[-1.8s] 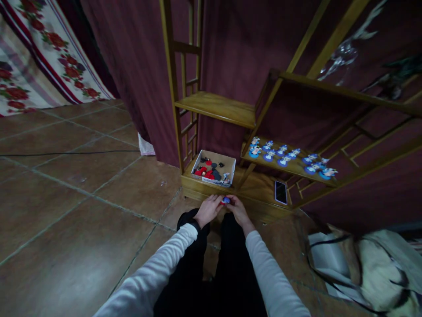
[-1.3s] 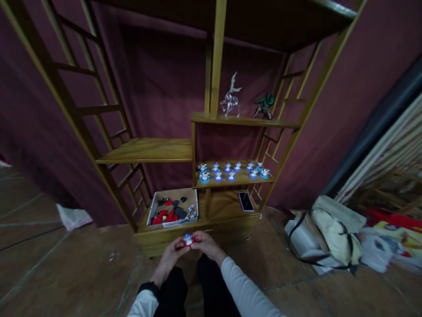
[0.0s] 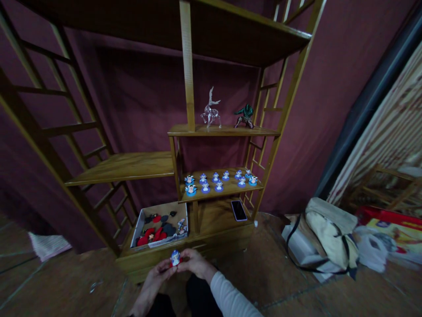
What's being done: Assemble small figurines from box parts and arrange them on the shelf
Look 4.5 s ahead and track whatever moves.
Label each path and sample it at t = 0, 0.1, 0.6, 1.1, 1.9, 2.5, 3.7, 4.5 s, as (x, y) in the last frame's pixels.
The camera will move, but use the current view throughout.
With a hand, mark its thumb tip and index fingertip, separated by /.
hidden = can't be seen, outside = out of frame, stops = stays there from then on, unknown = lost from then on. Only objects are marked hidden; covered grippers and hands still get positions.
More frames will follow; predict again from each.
small figurine with red base: (175, 259) (175, 259) (179, 256) (179, 258) (177, 262) (177, 261) hidden (230, 184)
left hand: (177, 268)/(178, 263) (178, 267)/(178, 263) (179, 267)/(177, 260) (180, 268)/(178, 260) (179, 270)/(177, 261) (179, 270)/(179, 260) (177, 272)/(175, 255) (175, 267)/(175, 257)
right hand: (175, 273)/(179, 260) (176, 268)/(179, 260) (176, 260)/(179, 259) stops

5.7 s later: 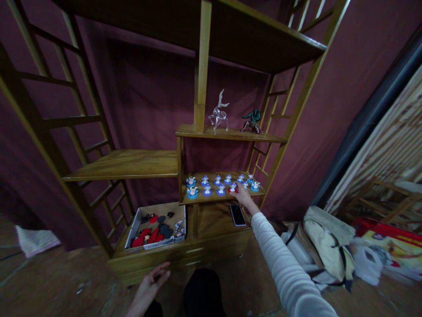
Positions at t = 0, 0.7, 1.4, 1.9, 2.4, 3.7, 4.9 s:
small figurine with red base: (233, 188) (232, 182) (234, 181) (233, 177) (232, 172) (228, 179) (229, 180)
small figurine with blue base: (228, 179) (228, 179) (229, 180) (233, 188) stops
right hand: (232, 192)/(233, 182) (232, 179)/(229, 178) (230, 180)/(231, 177) (234, 188)/(234, 185) (231, 169)/(229, 170) (228, 180)/(225, 177) (234, 190)/(230, 186)

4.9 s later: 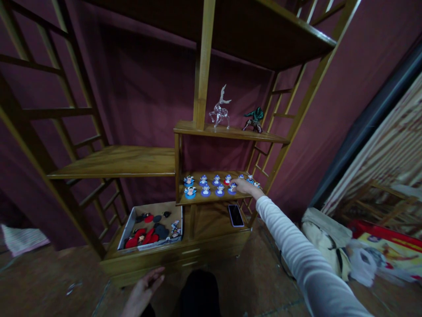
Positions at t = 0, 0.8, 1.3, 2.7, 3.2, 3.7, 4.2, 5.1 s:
left hand: (164, 277)/(166, 270) (165, 276)/(166, 270) (164, 275)/(166, 270) (160, 280)/(163, 274) (159, 282)/(162, 276) (160, 283)/(163, 275) (160, 284)/(163, 278) (159, 288)/(164, 281)
right hand: (234, 191)/(229, 187) (228, 180)/(225, 176) (230, 177)/(226, 173) (232, 191)/(232, 175) (218, 197)/(219, 182) (219, 196)/(220, 181) (219, 195)/(220, 180) (231, 193)/(237, 186)

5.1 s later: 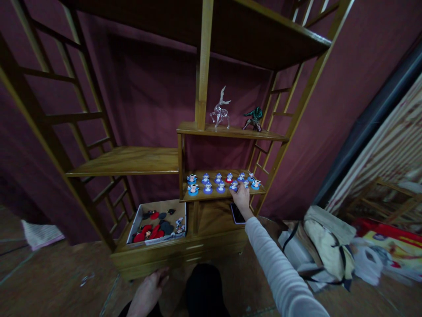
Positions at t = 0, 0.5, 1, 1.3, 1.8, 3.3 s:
left hand: (166, 277)/(170, 272) (164, 280)/(169, 272) (157, 276)/(161, 268) (141, 252)/(143, 248) (131, 234)/(133, 227) (144, 232)/(148, 225)
right hand: (233, 190)/(238, 183) (233, 191)/(239, 184) (234, 205)/(239, 195) (200, 231)/(198, 224) (165, 228)/(159, 226) (171, 224)/(165, 222)

